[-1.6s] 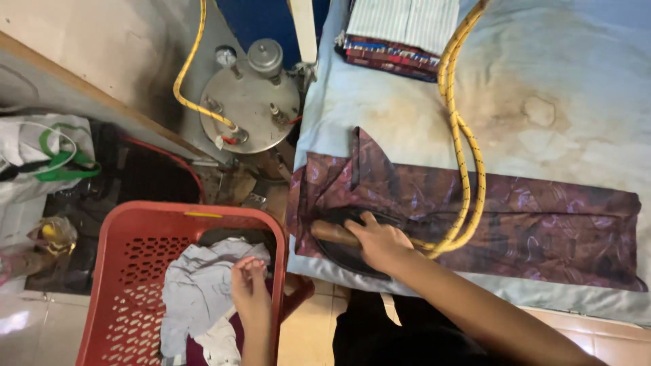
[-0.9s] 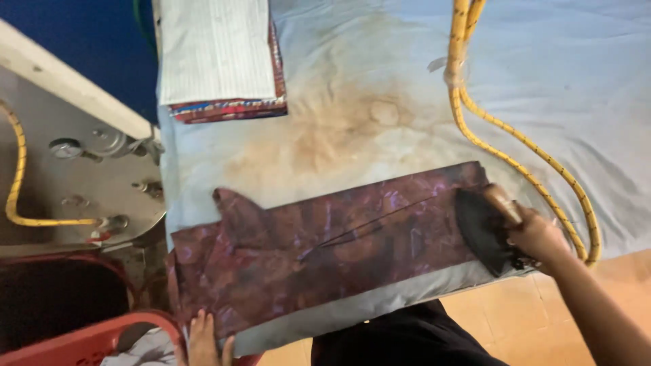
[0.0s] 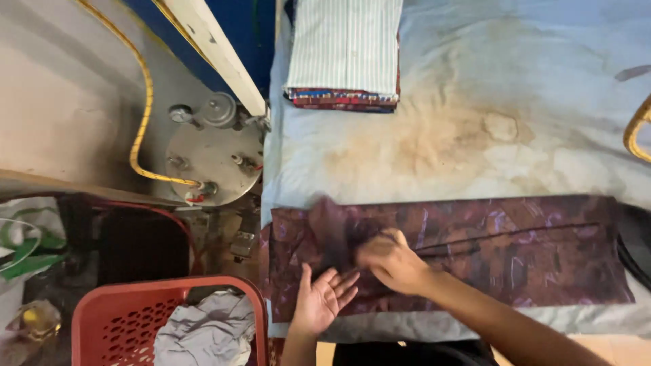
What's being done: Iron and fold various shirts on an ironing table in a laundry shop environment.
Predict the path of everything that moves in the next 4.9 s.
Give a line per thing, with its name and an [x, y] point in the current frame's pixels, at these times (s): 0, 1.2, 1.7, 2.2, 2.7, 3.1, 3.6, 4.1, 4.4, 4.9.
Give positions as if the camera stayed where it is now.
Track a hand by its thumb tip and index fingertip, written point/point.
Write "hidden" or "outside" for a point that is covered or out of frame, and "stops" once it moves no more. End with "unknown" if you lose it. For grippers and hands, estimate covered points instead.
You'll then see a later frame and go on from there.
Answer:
black steam iron with wooden handle: [637, 242] [637, 242] [637, 242] [637, 242] [637, 242] [637, 242] [637, 242] outside [620, 256] [419, 229]
maroon patterned shirt: [442, 254] [434, 249] [406, 242] [382, 260] [358, 262] [352, 258] [453, 246] [464, 250] [468, 251] [461, 255]
left hand: [304, 265]/[342, 268] [340, 273]/[334, 244] [383, 266]/[376, 236] [559, 252]/[532, 228] [299, 264]/[294, 248] [283, 247]/[276, 229] [402, 245]/[392, 230] [402, 294]/[384, 278] [414, 311]/[392, 302] [398, 309]/[390, 310]
right hand: [375, 270]/[362, 261] [371, 273]/[366, 247] [597, 291]/[623, 293] [534, 321]/[532, 279] [487, 292]/[480, 275] [424, 259]/[431, 244] [574, 256]/[606, 224] outside outside/[644, 238] [427, 226]/[412, 212]

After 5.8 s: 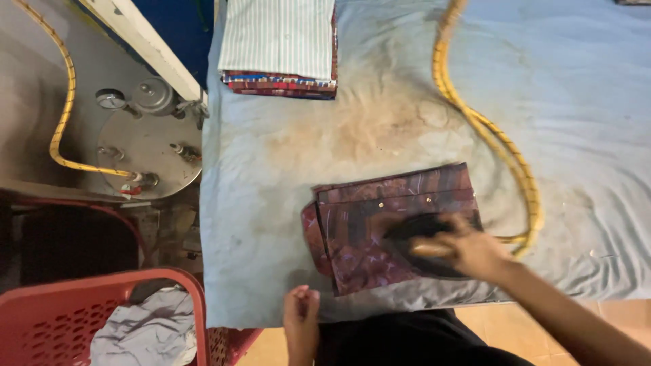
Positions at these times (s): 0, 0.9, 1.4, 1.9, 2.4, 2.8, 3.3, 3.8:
black steam iron with wooden handle: [432, 245] [494, 191] [551, 194] stops
maroon patterned shirt: [392, 229] [392, 229] [391, 224] [402, 243] [376, 220] [378, 234] [358, 221] [390, 192]
left hand: [319, 297]/[311, 290] [347, 216]/[339, 200] [383, 245]/[384, 235] [330, 222]/[349, 211] [299, 257]/[300, 257] [311, 246]/[298, 235] [358, 274]/[343, 270] [335, 220]/[314, 174]
right hand: [455, 258]/[434, 236] [514, 184]/[515, 163] [459, 198]/[470, 189] [517, 321]/[499, 314] [517, 248]/[510, 237] [447, 206]/[441, 179] [401, 212]/[405, 196] [435, 171]/[412, 143]

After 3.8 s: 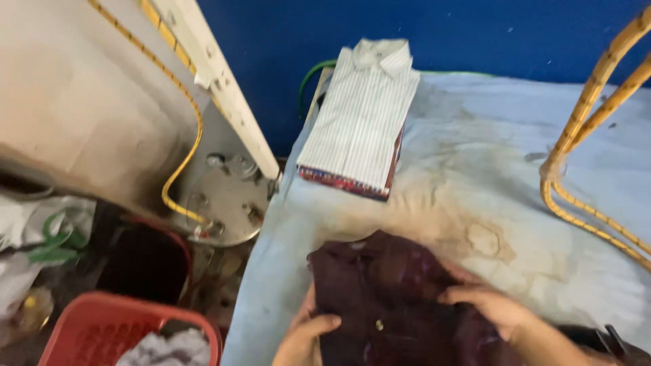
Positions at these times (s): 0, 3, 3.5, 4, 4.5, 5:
maroon patterned shirt: [402, 303] [365, 103] stops
light grey long-sleeved shirt: [168, 350] outside [418, 357] [400, 349] [396, 358] [413, 359]
left hand: [335, 325]/[330, 271] outside unknown

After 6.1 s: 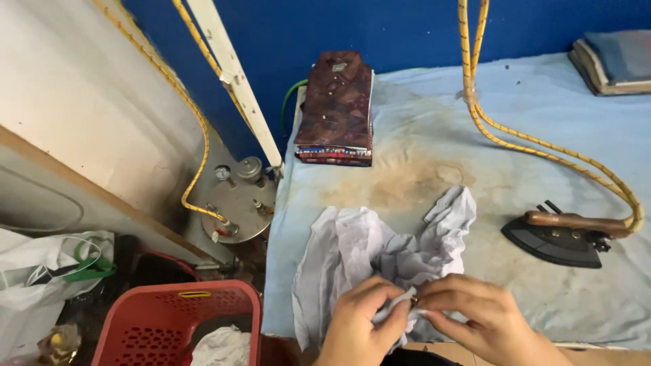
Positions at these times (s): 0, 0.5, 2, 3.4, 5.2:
light grey long-sleeved shirt: [376, 264] [372, 280] [370, 284] [376, 294] [325, 290]
left hand: [407, 305]/[403, 298] [405, 343]/[407, 332] [414, 341]/[409, 343] outside [186, 142]/[175, 149]
right hand: [428, 315]/[427, 303] [436, 344]/[435, 334] [424, 361]/[420, 312] [436, 346]/[432, 335] [598, 283]/[589, 283]

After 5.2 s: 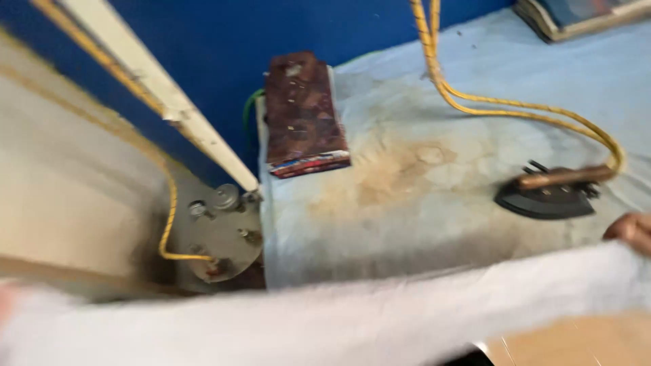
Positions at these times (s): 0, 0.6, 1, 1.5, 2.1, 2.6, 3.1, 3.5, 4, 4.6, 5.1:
black steam iron with wooden handle: [546, 194] [546, 194] [546, 194] [546, 194] [546, 194] [576, 209] [551, 273] [469, 245] [395, 225] [419, 261] [507, 256]
light grey long-sleeved shirt: [325, 320] [375, 251] [396, 248] [388, 256] [389, 256] [376, 261] [358, 272] [349, 276] [333, 272] [331, 291] [345, 272]
left hand: [122, 194]/[114, 201] [301, 214]/[295, 214] [307, 208]/[299, 209] [314, 216]/[294, 218] [349, 227]/[340, 210] [358, 218]/[354, 208] [351, 213]/[346, 214] [349, 210]/[343, 213] [386, 286]/[371, 283] [391, 347]/[383, 348] [386, 337]/[374, 332]
right hand: [599, 243]/[589, 244] [561, 246]/[575, 233] [639, 231]/[635, 230] [607, 231]/[624, 234] [597, 255]/[621, 228] [606, 203]/[590, 191] [569, 263]/[556, 243] [480, 241]/[462, 222] [397, 211]/[388, 199] [423, 255]/[415, 233] [515, 251]/[498, 234]

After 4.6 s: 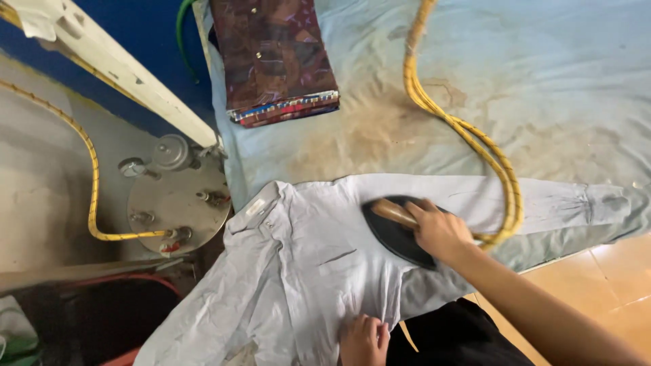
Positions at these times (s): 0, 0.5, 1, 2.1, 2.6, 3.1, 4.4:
black steam iron with wooden handle: [407, 230] [501, 210] [594, 184] [514, 128] stops
light grey long-sleeved shirt: [310, 274] [321, 244] [314, 245] [435, 302] outside [555, 342] [541, 235]
left hand: [384, 324]/[375, 328] [372, 307]/[360, 304] [365, 292]/[354, 296] outside outside [366, 300]/[351, 291] [277, 217]/[270, 223]
right hand: [419, 229]/[407, 203] [511, 212]/[492, 193] [626, 184]/[609, 165] [382, 318]/[349, 304] unknown

